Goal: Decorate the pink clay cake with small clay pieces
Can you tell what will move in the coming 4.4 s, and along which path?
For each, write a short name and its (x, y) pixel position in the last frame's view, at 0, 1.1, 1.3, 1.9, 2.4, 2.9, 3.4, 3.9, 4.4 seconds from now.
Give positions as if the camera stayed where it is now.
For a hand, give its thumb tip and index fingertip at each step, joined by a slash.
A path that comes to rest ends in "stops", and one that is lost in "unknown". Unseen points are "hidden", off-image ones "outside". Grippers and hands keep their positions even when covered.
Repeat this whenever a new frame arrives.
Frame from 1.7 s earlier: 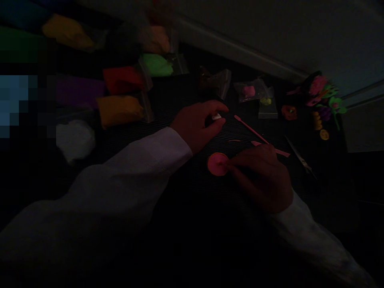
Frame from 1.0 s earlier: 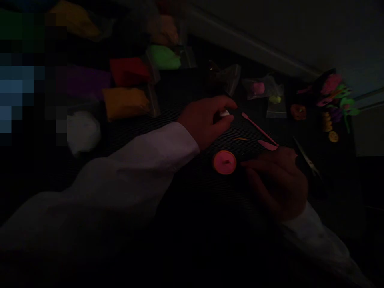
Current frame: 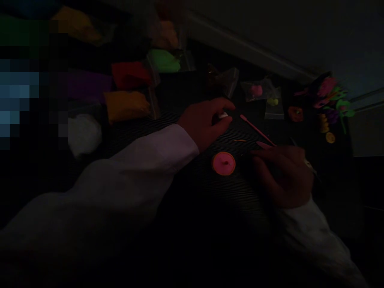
right hand: (254, 163)/(252, 155) (272, 137)/(271, 126) (279, 135)/(264, 130) (276, 139)/(278, 127) (272, 140)/(279, 126) (276, 138)/(280, 125) (280, 143)/(284, 124) (277, 140)/(276, 126) (275, 140)/(268, 126)

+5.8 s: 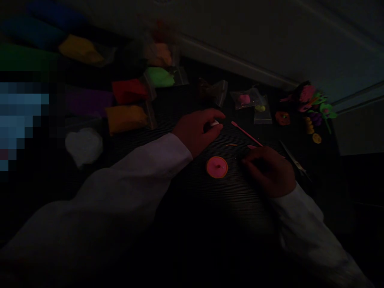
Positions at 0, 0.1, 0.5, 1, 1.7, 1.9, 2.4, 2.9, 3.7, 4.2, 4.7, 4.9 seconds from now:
right hand: (247, 164)/(247, 161) (247, 163)/(246, 159) (248, 164)/(249, 163) (249, 166)/(252, 165) (251, 169)/(257, 169) (253, 167)/(257, 166) (252, 169)/(255, 168) (248, 165)/(253, 166) (250, 158)/(253, 156) (255, 157)/(248, 157) (256, 159)/(257, 158) (253, 157)/(255, 155)

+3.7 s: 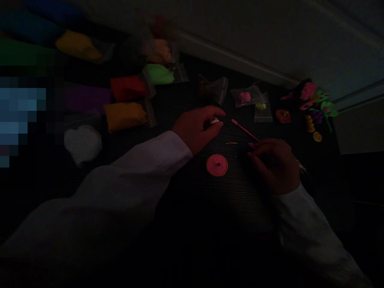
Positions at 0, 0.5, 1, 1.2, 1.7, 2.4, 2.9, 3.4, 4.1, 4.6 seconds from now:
right hand: (250, 156)/(253, 154) (256, 155)/(248, 155) (256, 157)/(257, 156) (254, 155)/(255, 153) (242, 160)/(240, 155) (242, 159)/(239, 154) (264, 151)/(264, 153) (265, 148)/(266, 146) (266, 150)/(268, 145) (239, 162)/(243, 148)

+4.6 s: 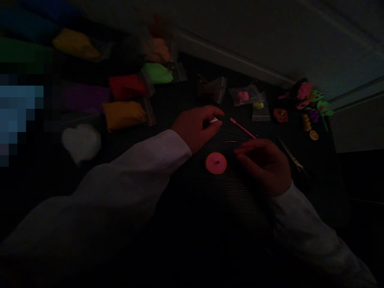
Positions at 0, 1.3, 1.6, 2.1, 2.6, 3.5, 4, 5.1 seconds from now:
left hand: (220, 125)/(224, 116) (221, 125)/(223, 116) (220, 125)/(224, 116) (221, 125)/(224, 116) (220, 125)/(224, 116) (220, 124)/(224, 116) (222, 124)/(223, 119) (225, 127)/(222, 125)
right hand: (238, 159)/(242, 146) (228, 165)/(226, 160) (236, 163)/(229, 159) (235, 168)/(225, 161) (233, 170)/(224, 162) (235, 168)/(226, 161) (236, 166)/(228, 159) (229, 170)/(227, 164)

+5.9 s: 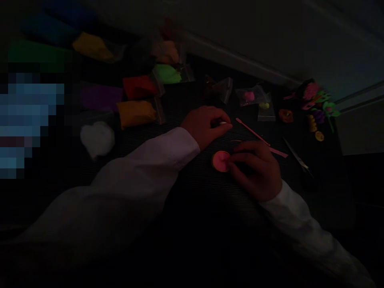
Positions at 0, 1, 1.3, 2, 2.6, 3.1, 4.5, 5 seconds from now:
pink plastic clay knife: (272, 150) (272, 150) hidden hidden hidden hidden (268, 153) (258, 150)
left hand: (231, 127)/(229, 124) (231, 127)/(228, 124) (231, 128)/(229, 124) (230, 130)/(229, 123) (228, 133)/(230, 123) (225, 134)/(231, 127) stops
right hand: (231, 166)/(229, 161) (234, 165)/(230, 161) (251, 151)/(255, 149) (258, 146)/(265, 136) (257, 146)/(263, 134) (251, 145)/(258, 135) (267, 155)/(269, 156) (258, 153)/(250, 151)

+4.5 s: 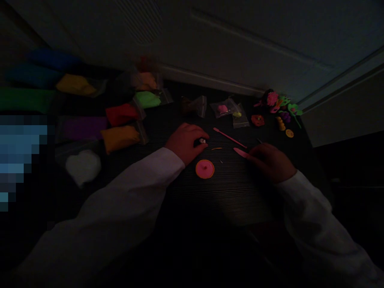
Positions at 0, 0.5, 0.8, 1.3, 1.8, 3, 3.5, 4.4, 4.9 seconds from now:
pink plastic clay knife: (247, 156) (236, 155) (235, 156) (234, 157) (235, 156) (250, 163) hidden hidden (261, 167)
right hand: (247, 158)/(249, 158) (237, 158)/(231, 157) (237, 157)/(231, 157) (236, 159)/(230, 157) (237, 158)/(231, 157) (247, 162)/(246, 154) (228, 164)/(226, 161) (224, 145)/(222, 142) (218, 140)/(216, 139)

